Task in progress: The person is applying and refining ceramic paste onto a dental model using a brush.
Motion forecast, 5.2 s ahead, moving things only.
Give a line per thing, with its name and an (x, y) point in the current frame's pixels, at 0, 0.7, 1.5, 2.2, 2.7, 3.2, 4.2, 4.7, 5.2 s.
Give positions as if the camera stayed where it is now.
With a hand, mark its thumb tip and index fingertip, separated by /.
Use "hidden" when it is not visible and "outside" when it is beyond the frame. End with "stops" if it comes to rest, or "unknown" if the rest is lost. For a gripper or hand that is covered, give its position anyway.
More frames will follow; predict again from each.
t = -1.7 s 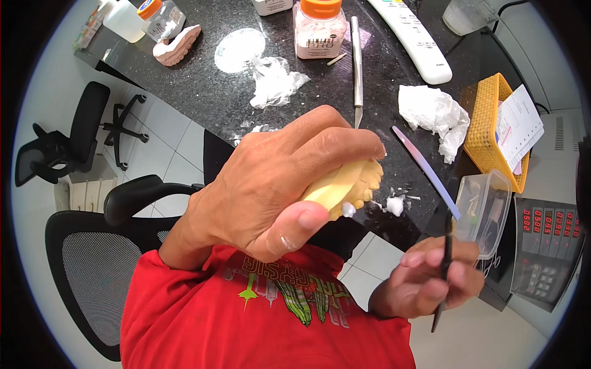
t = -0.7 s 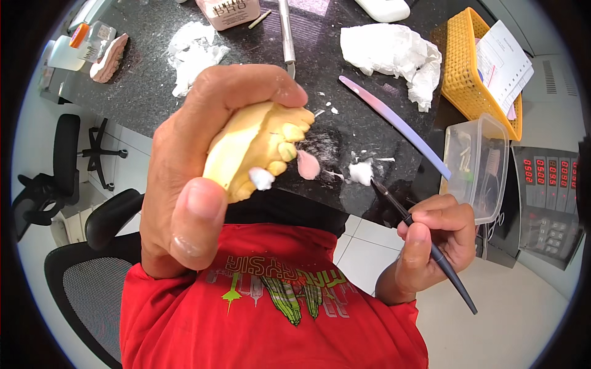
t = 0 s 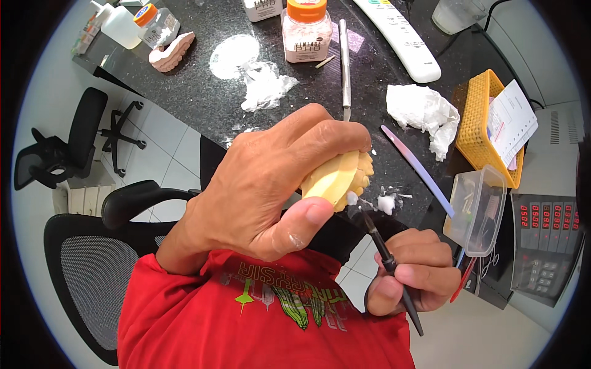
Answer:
left hand: (344, 221)/(351, 141) (345, 224)/(353, 141) (343, 224)/(354, 145) (345, 234)/(357, 148) (347, 233)/(356, 147) (347, 232)/(356, 146) (333, 229)/(354, 150) (340, 228)/(357, 150) (346, 230)/(353, 145)

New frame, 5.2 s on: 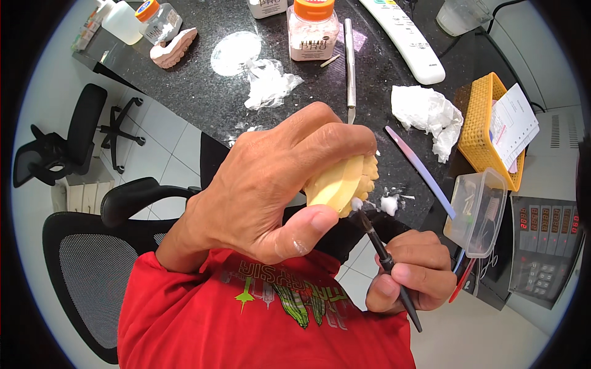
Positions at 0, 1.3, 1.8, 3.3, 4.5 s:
yellow dental model: (343, 182) (341, 188) (343, 189) (332, 165) (338, 163)
black ceramic brush: (389, 266) (392, 266) (391, 267) (429, 262) (392, 264)
left hand: (349, 231)/(355, 145) (343, 244)/(358, 149) (348, 245)/(360, 149) (355, 199)/(320, 103) (355, 230)/(338, 121)
right hand: (369, 268)/(399, 267) (379, 281)/(406, 266) (379, 267)/(403, 266) (419, 250)/(434, 246) (372, 270)/(406, 267)

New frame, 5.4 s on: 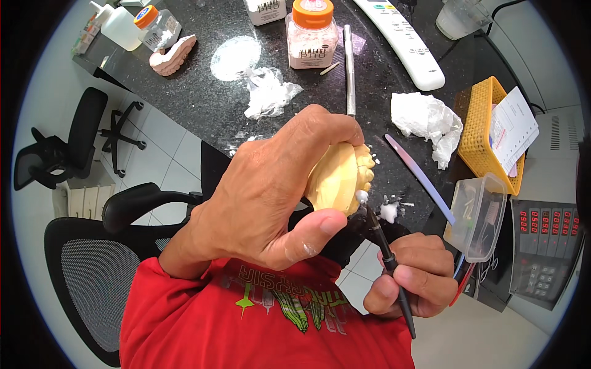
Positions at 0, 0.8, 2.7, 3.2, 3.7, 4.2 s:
left hand: (353, 243)/(344, 130) (351, 239)/(345, 131) (344, 235)/(347, 136) (333, 241)/(342, 138) (333, 251)/(348, 142) (338, 251)/(348, 143)

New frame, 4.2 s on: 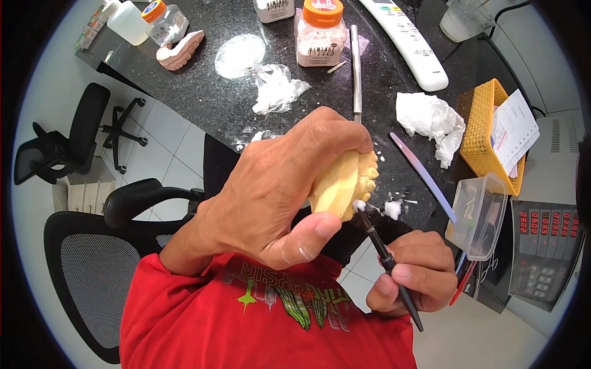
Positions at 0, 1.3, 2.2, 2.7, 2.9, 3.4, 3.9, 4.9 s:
yellow dental model: (344, 183) (343, 176) (347, 189) (349, 195) (348, 195) (349, 198) (348, 191) (340, 198)
black ceramic brush: (391, 266) (389, 265) (390, 270) (392, 269) (393, 269) (390, 272) (408, 269) (429, 255)
left hand: (346, 245)/(355, 139) (346, 235)/(351, 137) (336, 238)/(369, 148) (339, 234)/(373, 155) (338, 236)/(375, 155) (340, 239)/(378, 158) (344, 240)/(371, 153) (355, 264)/(353, 137)
right hand: (373, 268)/(399, 269) (361, 275)/(397, 269) (369, 277)/(400, 273) (372, 274)/(402, 271) (373, 271)/(403, 271) (371, 273)/(400, 272) (385, 277)/(416, 272) (362, 244)/(408, 223)

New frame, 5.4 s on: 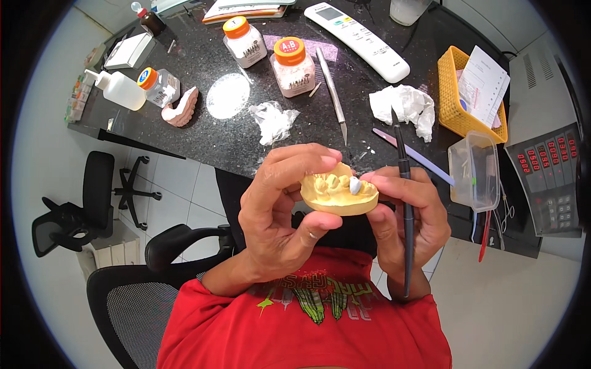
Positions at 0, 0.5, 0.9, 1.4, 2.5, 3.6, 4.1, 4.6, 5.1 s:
yellow dental model: (339, 191) (344, 190) (347, 181) (331, 169) (333, 170) (334, 171) (334, 172) hidden hidden
black ceramic brush: (407, 201) (441, 211) (436, 214) (408, 222) (400, 224) stops
left hand: (344, 230)/(324, 155) (353, 231)/(328, 180) (354, 212)/(335, 181) (334, 195)/(332, 177) (333, 196)/(337, 183) (332, 196)/(336, 186) (333, 195)/(337, 189) unknown
right hand: (359, 206)/(376, 178) (446, 247)/(421, 179) (427, 214)/(435, 190) (397, 231)/(417, 215) (389, 235)/(405, 217) (389, 236)/(407, 219) (390, 239)/(409, 218) (388, 240)/(406, 221) (393, 232)/(408, 218)

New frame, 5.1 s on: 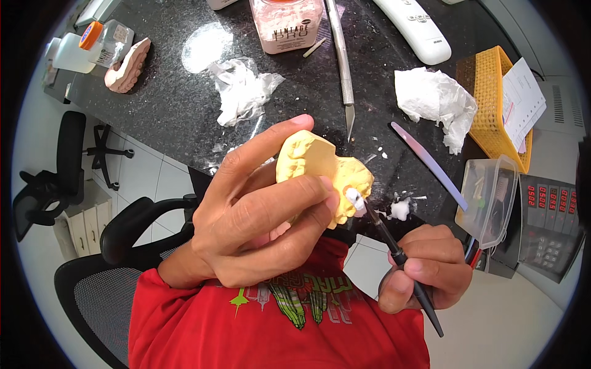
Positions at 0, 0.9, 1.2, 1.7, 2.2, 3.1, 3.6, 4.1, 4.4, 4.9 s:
yellow dental model: hidden hidden (325, 169) (339, 194) stops
black ceramic brush: (403, 262) (403, 264) (417, 264) (403, 270) (403, 267) (395, 268) stops
right hand: (390, 268)/(415, 260) (388, 269)/(413, 263) (393, 274)/(423, 267) (376, 277)/(417, 280) (375, 267)/(416, 272) (369, 269)/(408, 273) (375, 268)/(413, 271) unknown

